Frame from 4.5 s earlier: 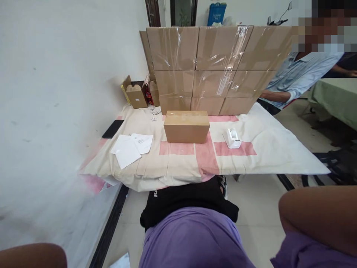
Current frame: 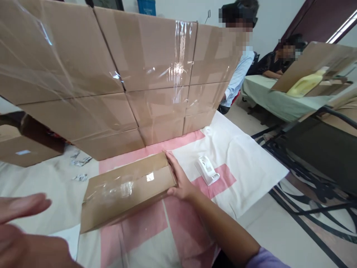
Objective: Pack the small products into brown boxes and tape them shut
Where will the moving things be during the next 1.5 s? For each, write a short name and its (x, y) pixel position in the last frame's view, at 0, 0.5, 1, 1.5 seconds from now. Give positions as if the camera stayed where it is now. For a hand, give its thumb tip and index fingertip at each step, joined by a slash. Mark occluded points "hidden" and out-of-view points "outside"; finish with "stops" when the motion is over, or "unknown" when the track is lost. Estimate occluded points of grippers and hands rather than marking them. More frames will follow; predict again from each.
sealed brown box with small white label: (129, 191) (142, 178) (235, 122) (223, 105)
right hand: (166, 199)/(164, 153) (174, 192)/(178, 152) (239, 126)/(259, 123) (216, 111)/(228, 105)

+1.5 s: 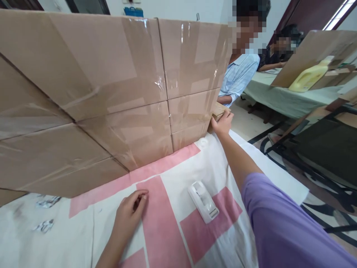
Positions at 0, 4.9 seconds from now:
brown cardboard box with tabbed flaps: (10, 197) (2, 183)
left hand: (146, 196)/(147, 194) outside
right hand: (211, 118)/(224, 111) outside

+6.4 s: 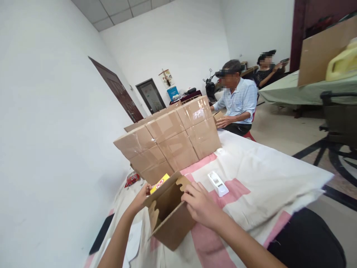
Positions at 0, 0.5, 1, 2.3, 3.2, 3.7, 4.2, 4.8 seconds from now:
brown cardboard box with tabbed flaps: (172, 212) (165, 207) (175, 202) (171, 209) (169, 209) (170, 209) (170, 210) (170, 193)
yellow snack box: (159, 185) (99, 198) (156, 194) (169, 203) (167, 204) (169, 204) hidden hidden
left hand: (156, 196)/(149, 191) (118, 207)/(107, 207) (154, 211)/(149, 202) (144, 200)/(149, 196) (162, 212)/(167, 200) (158, 201)/(156, 188) (156, 214)/(160, 202) (166, 201)/(162, 190)
right hand: (190, 200)/(183, 203) (188, 208)/(183, 208) (185, 209)/(188, 215) (193, 191)/(184, 186) (187, 202)/(181, 192) (186, 205)/(183, 195) (185, 193)/(188, 194) (216, 168)/(219, 177)

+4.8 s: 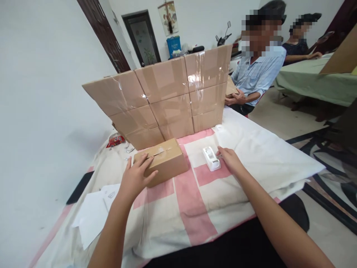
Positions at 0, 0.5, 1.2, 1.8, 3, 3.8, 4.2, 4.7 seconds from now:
left hand: (156, 169)/(152, 157) (219, 168)/(215, 151) (217, 168)/(207, 147) (216, 168)/(208, 147) (210, 165)/(211, 157) (157, 153)/(160, 159) (168, 146)/(167, 151) (169, 146)/(166, 130)
right hand: (217, 144)/(217, 153) (215, 147)/(214, 159) (216, 157)/(217, 161) (216, 162)/(217, 168) (212, 167)/(212, 168) (178, 159)/(173, 139) (171, 155)/(168, 144) (171, 155)/(169, 144)

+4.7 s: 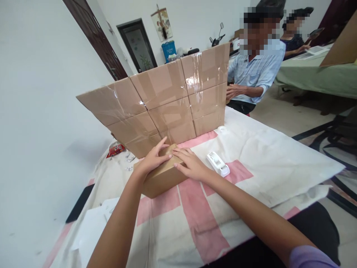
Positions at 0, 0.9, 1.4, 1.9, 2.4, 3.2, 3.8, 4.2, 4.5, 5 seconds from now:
brown cardboard box with tabbed flaps: (162, 172) (163, 173) (164, 176) (164, 176) (163, 176) (164, 167) (169, 166) (169, 166) (167, 164) (159, 173)
left hand: (171, 155)/(167, 137) (170, 153)/(173, 145) (173, 158)/(178, 149) (174, 159)/(179, 149) (174, 157)/(178, 151) (118, 176)/(118, 171) (114, 234)/(115, 227) (113, 213)/(114, 208) (113, 211)/(117, 209) (126, 205)/(128, 203)
right hand: (174, 164)/(171, 153) (176, 169)/(173, 156) (179, 183)/(180, 153) (179, 183)/(180, 153) (179, 182)/(180, 154) (181, 173)/(184, 150) (183, 169)/(185, 148) (182, 167)/(185, 147) (183, 166)/(184, 150) (156, 215)/(154, 215)

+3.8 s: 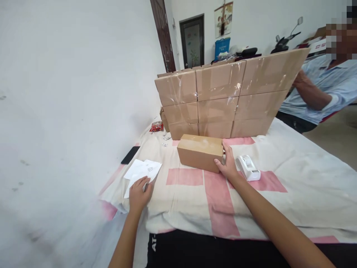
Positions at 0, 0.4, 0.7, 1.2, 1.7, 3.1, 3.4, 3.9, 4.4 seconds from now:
brown cardboard box with tabbed flaps: (201, 153) (200, 152) (200, 151) (194, 154) stops
left hand: (150, 183)/(150, 179) (149, 170)/(150, 168) (151, 169)/(152, 169) (161, 168)/(161, 168) (164, 171)/(164, 169) (166, 170)/(164, 170) stops
right hand: (214, 158)/(222, 142) (214, 157)/(222, 141) (216, 156)/(221, 143) (187, 181)/(186, 180) (166, 173)/(164, 170) (167, 176)/(166, 172) (167, 176)/(166, 172) (170, 177)/(168, 173) (170, 178)/(168, 172)

